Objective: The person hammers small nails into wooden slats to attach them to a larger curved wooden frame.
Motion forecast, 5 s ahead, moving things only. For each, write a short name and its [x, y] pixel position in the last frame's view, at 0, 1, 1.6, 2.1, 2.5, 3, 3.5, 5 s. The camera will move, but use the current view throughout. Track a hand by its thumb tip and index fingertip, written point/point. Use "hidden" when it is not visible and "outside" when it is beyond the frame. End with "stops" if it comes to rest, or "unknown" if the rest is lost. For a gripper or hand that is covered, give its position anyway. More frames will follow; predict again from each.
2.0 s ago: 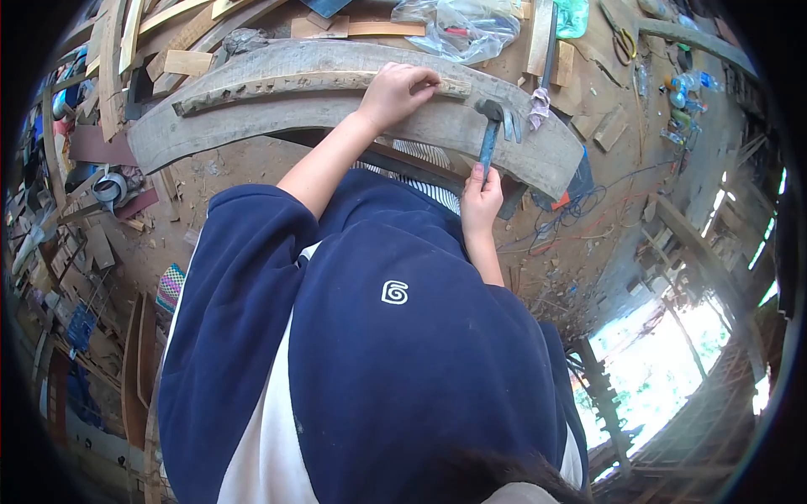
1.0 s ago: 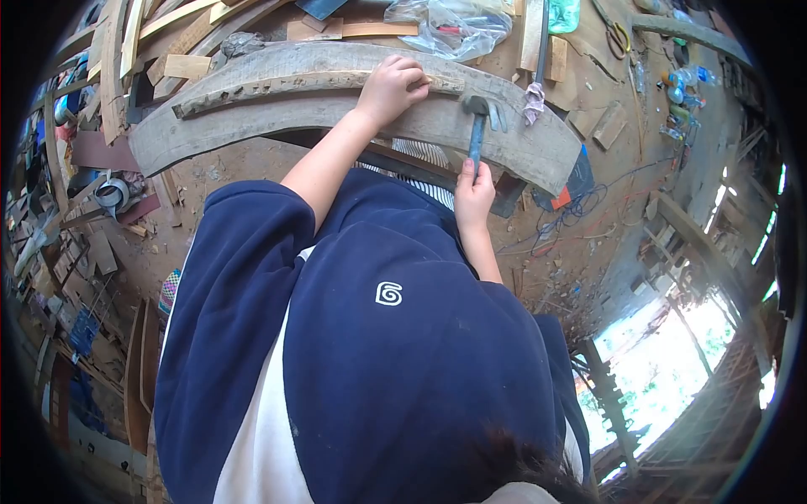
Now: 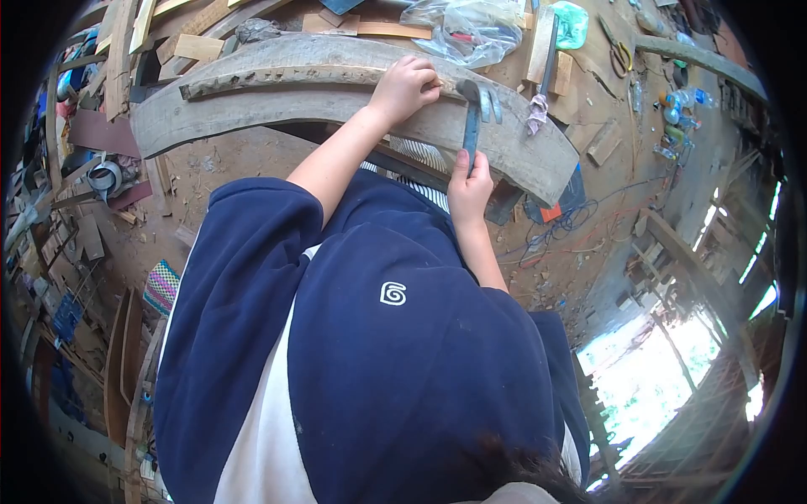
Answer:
claw hammer with blue handle: [473, 120] [460, 118] [455, 118] [459, 120] [459, 119] [462, 124] [471, 135] [461, 138]
left hand: [436, 89]/[430, 85] [433, 94]/[435, 75] [427, 65]/[433, 49] [423, 54]/[426, 49] [423, 49]/[427, 43] [445, 51]/[449, 38] [468, 50]/[475, 41] [395, 44]/[397, 36]
right hand: [460, 151]/[462, 153] [450, 153]/[453, 156] [448, 152]/[452, 155] [451, 152]/[455, 154] [450, 154]/[455, 155] [455, 158]/[459, 159] [464, 171]/[468, 171] [457, 168]/[462, 168]

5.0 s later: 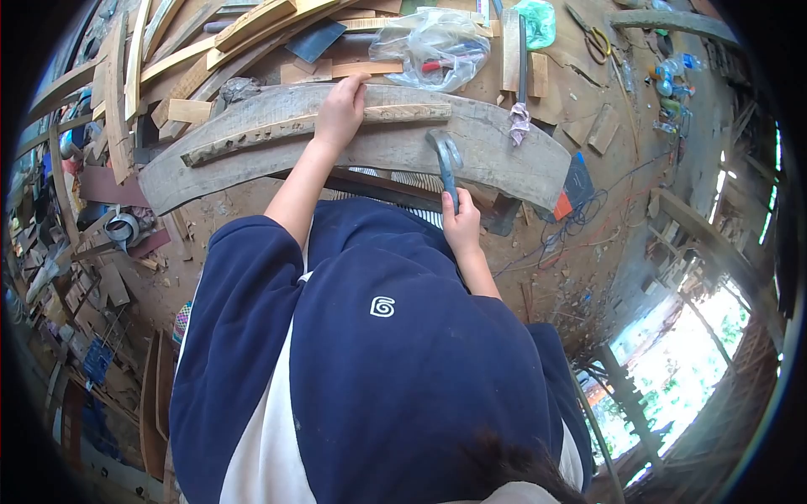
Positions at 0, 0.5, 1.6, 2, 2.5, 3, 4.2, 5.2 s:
claw hammer with blue handle: [445, 164] [440, 160] [444, 165] [440, 167] [438, 169] [443, 157] [431, 141] [432, 143]
left hand: [364, 86]/[364, 78] [362, 90]/[365, 80] [365, 93]/[369, 87] [364, 95]/[368, 88] [365, 92]/[369, 86] [364, 94]/[368, 88] [402, 119]/[402, 110] [400, 117]/[402, 113]
right hand: [445, 194]/[451, 193] [438, 195]/[443, 193] [438, 198]/[441, 198] [436, 201]/[440, 200] [435, 202]/[440, 202] [440, 194]/[442, 193] [427, 175]/[437, 186] [427, 175]/[435, 185]

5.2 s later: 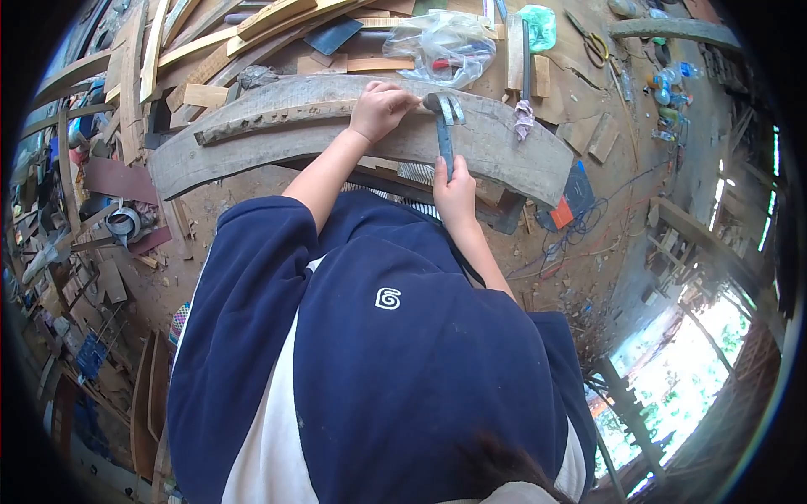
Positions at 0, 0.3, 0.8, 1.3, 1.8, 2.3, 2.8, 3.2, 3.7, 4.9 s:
claw hammer with blue handle: [444, 129] [444, 128] [448, 133] [442, 132] [443, 128] [441, 130] [439, 127] [447, 123] [440, 133] [467, 131]
left hand: [413, 105]/[415, 101] [411, 105]/[413, 102] [415, 105]/[416, 95] [414, 107]/[416, 92] [383, 88]/[391, 62] [373, 85]/[380, 54] [372, 86]/[380, 53] [372, 86]/[380, 54] [374, 86]/[382, 54] [327, 72]/[324, 56]

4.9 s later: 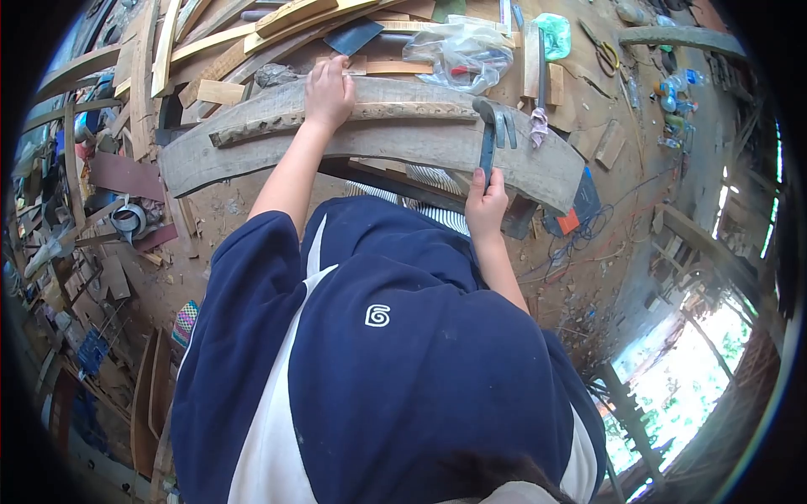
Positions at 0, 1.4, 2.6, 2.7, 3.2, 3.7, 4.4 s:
claw hammer with blue handle: [488, 139] [480, 129] [467, 133] [463, 134] [461, 136] [504, 167] [506, 169]
left hand: [349, 74]/[346, 57] [354, 82]/[352, 72] [353, 83]/[350, 73] [353, 83]/[350, 73] [356, 84]/[353, 72] [461, 73]/[468, 72] [474, 78]/[470, 76]
right hand: [475, 167]/[476, 172] [473, 166]/[473, 169] [459, 169]/[462, 171] [459, 168]/[462, 170] [458, 169]/[463, 169] [495, 191]/[498, 203] [497, 192]/[500, 201]

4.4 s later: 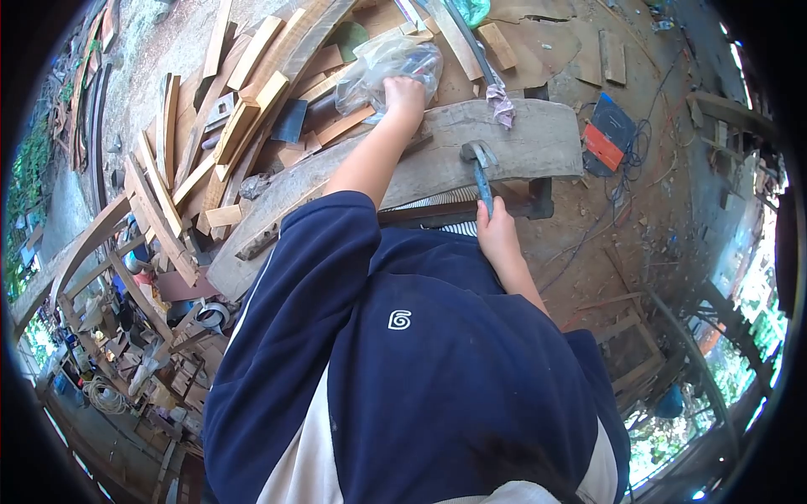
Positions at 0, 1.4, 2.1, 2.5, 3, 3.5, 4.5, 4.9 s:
claw hammer with blue handle: [480, 174] [475, 171] [458, 181] [465, 183] [461, 177] [456, 176] [449, 178] [419, 171]
small metal nail: hidden [362, 166] hidden hidden [371, 165] [376, 160] stops
left hand: [412, 94]/[410, 93] [355, 168]/[354, 164] [390, 192]/[393, 185] [388, 188]/[387, 184] [371, 168]/[366, 163] [375, 162]/[372, 158] stops
right hand: [480, 203]/[490, 208] [479, 200]/[487, 210] [467, 211]/[478, 221] [472, 214]/[480, 222] [468, 209]/[474, 219] [461, 210]/[465, 213] [451, 211]/[457, 211] [427, 208]/[435, 203]

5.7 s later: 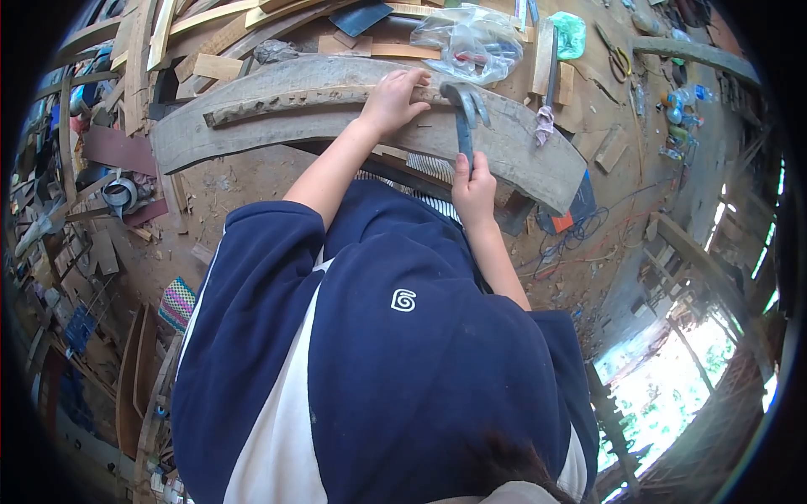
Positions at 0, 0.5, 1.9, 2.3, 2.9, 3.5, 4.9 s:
claw hammer with blue handle: [463, 121] [474, 121] [465, 122] [455, 122] [524, 160] [480, 149] [455, 157]
small metal nail: [425, 126] [425, 126] [425, 126] [425, 126] [426, 127] [423, 100] [428, 90]
left hand: [427, 102]/[426, 78] [423, 105]/[422, 81] [423, 107]/[421, 87] [422, 107]/[422, 87] [420, 132]/[419, 123] [421, 102]/[420, 96] [422, 95]/[425, 85]
right hand: [458, 156]/[463, 157] [463, 159]/[465, 163] [453, 156]/[458, 164] [455, 157]/[460, 166] [509, 192]/[503, 205] [473, 181]/[472, 188] [453, 186]/[455, 190]

